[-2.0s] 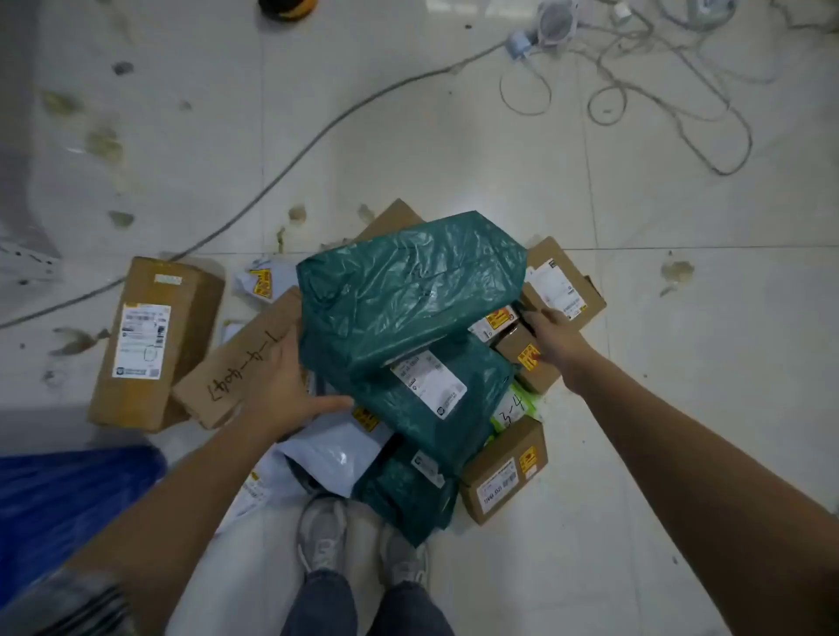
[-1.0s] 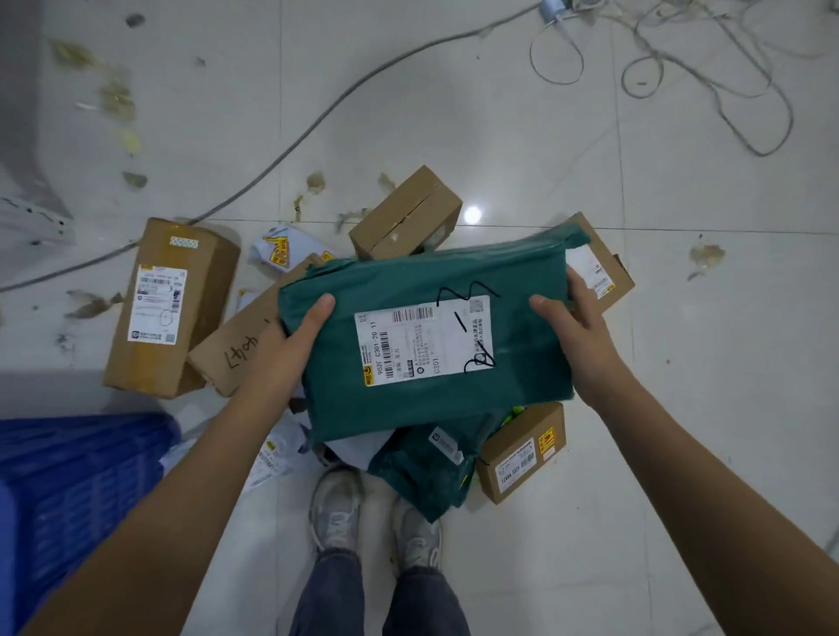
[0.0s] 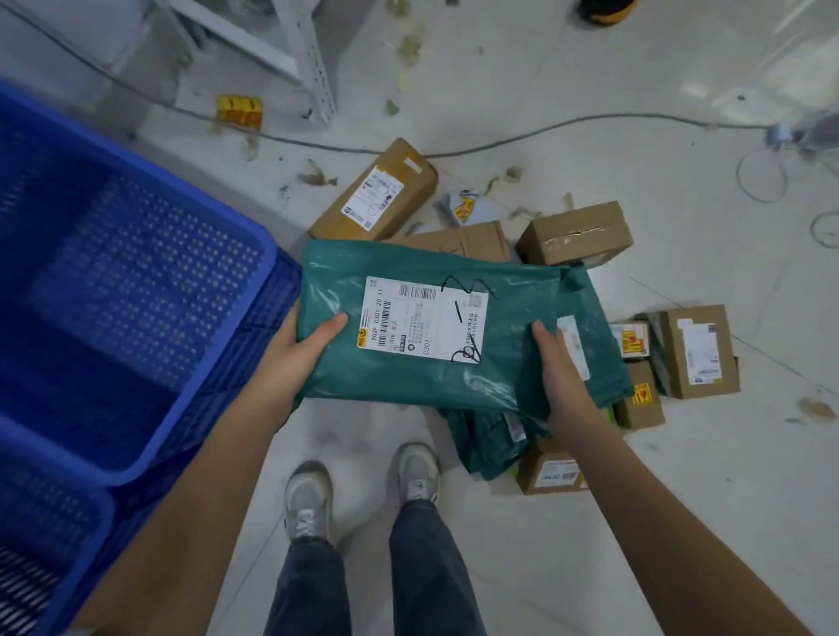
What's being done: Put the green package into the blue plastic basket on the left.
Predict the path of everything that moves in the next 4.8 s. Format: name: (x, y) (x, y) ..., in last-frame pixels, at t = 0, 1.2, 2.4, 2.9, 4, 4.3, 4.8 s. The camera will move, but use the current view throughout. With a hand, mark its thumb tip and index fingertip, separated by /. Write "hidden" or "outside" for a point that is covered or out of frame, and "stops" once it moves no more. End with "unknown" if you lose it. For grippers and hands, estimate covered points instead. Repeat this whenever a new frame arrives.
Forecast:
thick green package marked 2-3: (430, 328) outside outside outside outside stops
left hand: (345, 308)/(331, 289) outside outside outside (170, 413)/(189, 418) (320, 429)/(319, 440) (459, 388)/(448, 395)
right hand: (531, 316)/(533, 316) outside (16, 581)/(93, 559) (58, 570)/(99, 563) (310, 428)/(329, 431) (503, 448)/(504, 457) (608, 487)/(599, 494)

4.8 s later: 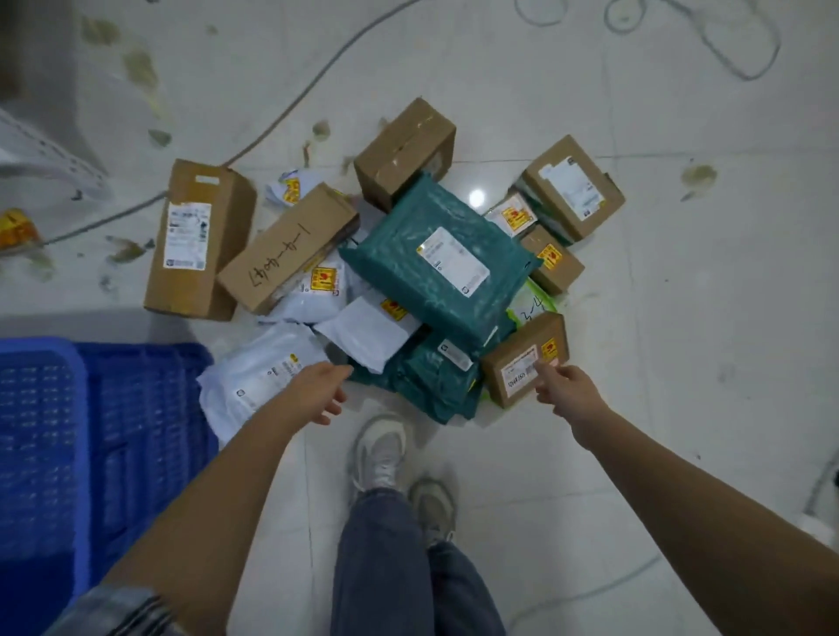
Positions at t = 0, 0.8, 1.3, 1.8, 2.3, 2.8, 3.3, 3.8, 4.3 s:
large square green package: (443, 262) (449, 261) (442, 263) (438, 282) (318, 320) outside outside outside outside
left hand: (349, 366)/(347, 379) (413, 230)/(372, 223) (407, 230)/(401, 243) (372, 261)/(367, 262) (182, 371)/(207, 364) outside outside outside outside
right hand: (538, 361)/(541, 372) (508, 267)/(513, 291) (491, 270)/(489, 293) (498, 282)/(517, 280) (389, 291)/(426, 247) outside/(47, 431) outside outside outside

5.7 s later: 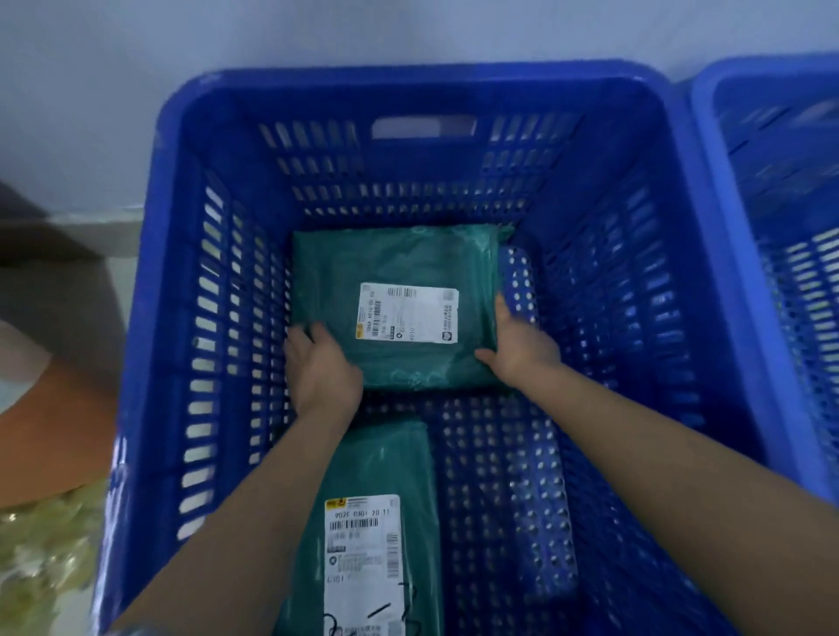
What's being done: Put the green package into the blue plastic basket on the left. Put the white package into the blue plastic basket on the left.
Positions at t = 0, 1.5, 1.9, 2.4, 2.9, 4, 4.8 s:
left hand: (340, 364)/(316, 333) outside outside outside outside unknown
right hand: (478, 346)/(502, 286) outside outside outside outside unknown

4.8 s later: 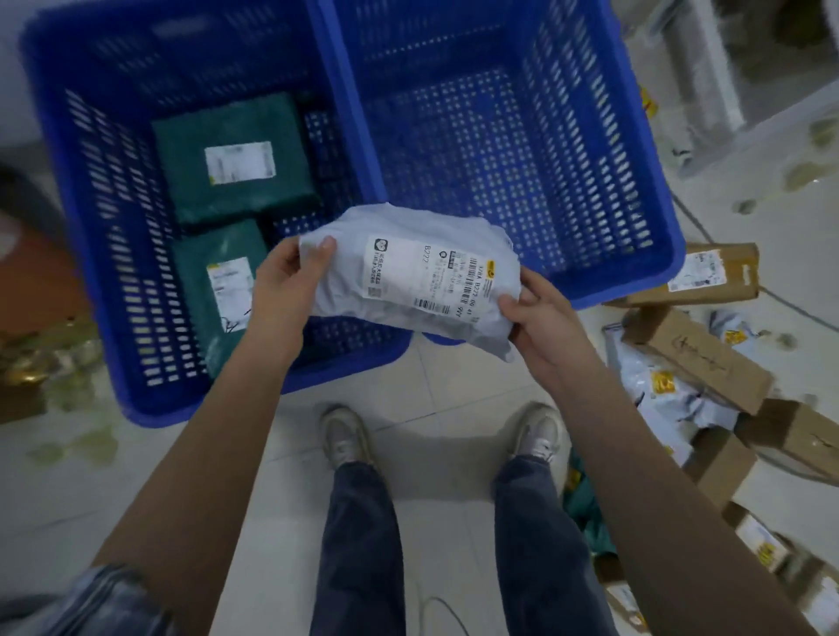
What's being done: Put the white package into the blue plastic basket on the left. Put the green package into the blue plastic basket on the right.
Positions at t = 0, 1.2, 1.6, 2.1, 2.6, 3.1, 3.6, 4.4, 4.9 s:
puffy white package: (413, 275) (219, 305) (226, 308) (217, 305) (214, 319) stops
small narrow green package: (593, 527) (593, 527) (593, 527) (593, 527) (593, 527) (593, 527) (593, 527) (593, 527) (615, 519)
left hand: (327, 234)/(333, 243) (173, 243)/(178, 242) (161, 258)/(160, 236) (226, 334)/(180, 296) (250, 337)/(238, 300) (434, 399)/(441, 375) (543, 477)/(538, 445) (637, 516)/(636, 490) (630, 513)/(620, 489)
right hand: (495, 302)/(492, 270) (171, 368)/(176, 361) (197, 371)/(200, 380) (234, 344)/(251, 307) (313, 320)/(313, 302) (539, 461)/(545, 462) (660, 616)/(651, 618) (628, 557)/(604, 553) (626, 537)/(605, 536)

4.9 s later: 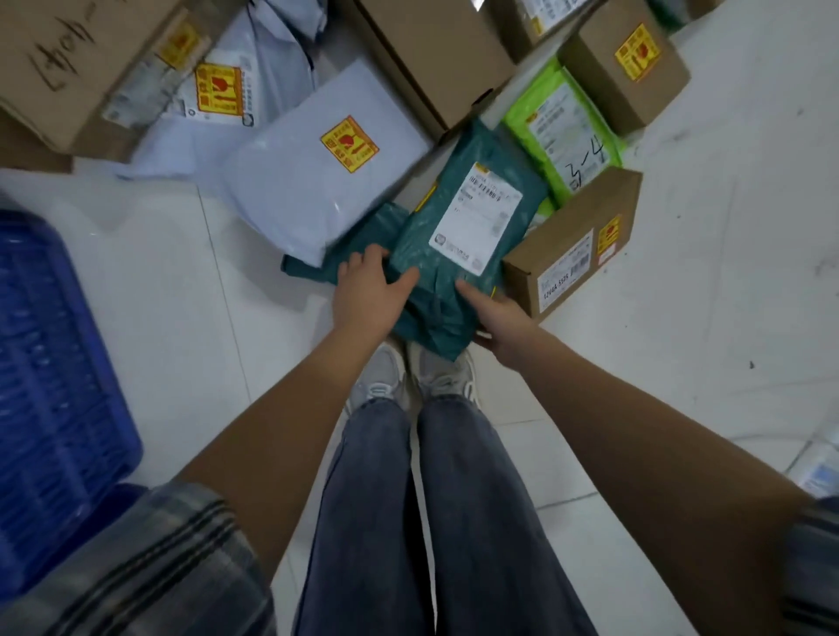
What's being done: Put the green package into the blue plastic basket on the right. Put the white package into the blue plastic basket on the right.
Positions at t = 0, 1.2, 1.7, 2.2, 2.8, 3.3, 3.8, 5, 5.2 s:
small narrow green package: (461, 236) outside outside outside outside outside outside outside outside
left hand: (412, 266)/(385, 256) outside outside outside outside outside/(20, 498) (26, 467)/(43, 461) (183, 352)/(170, 343) (274, 334)/(242, 330)
right hand: (453, 278)/(463, 285) (29, 403)/(42, 325) outside outside outside outside (86, 422)/(99, 396) (392, 345)/(385, 363) (479, 325)/(474, 334)

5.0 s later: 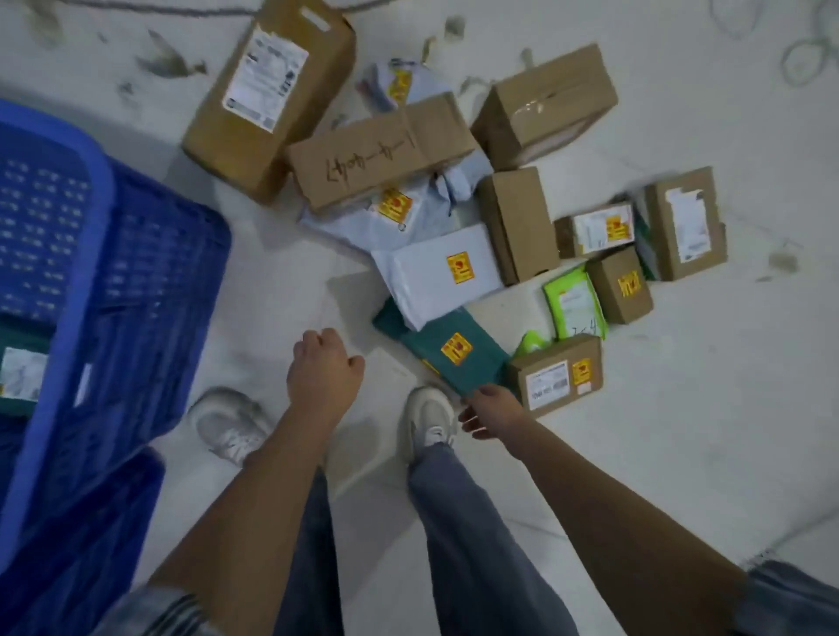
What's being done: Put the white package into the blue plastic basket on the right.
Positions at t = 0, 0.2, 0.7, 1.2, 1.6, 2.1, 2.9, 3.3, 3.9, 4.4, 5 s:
flat white package with yellow stickers: (442, 273) (442, 273) (437, 271) (440, 275) (453, 303) (433, 311) (259, 239) outside outside (43, 378) (2, 389)
left hand: (349, 354)/(333, 345) (397, 364)/(364, 354) (423, 287)/(379, 287) (439, 297)/(413, 293) (446, 359)/(438, 319) (397, 307)/(383, 298) (199, 252)/(173, 242) outside outside (14, 405)/outside (43, 402)/(44, 420)
right hand: (468, 397)/(465, 407) (519, 405)/(513, 409) (464, 329)/(460, 335) (476, 316)/(472, 320) (495, 248)/(452, 284) (465, 336)/(446, 313) (289, 241)/(276, 214) outside outside (8, 372)/(41, 356) (26, 381)/(49, 392)

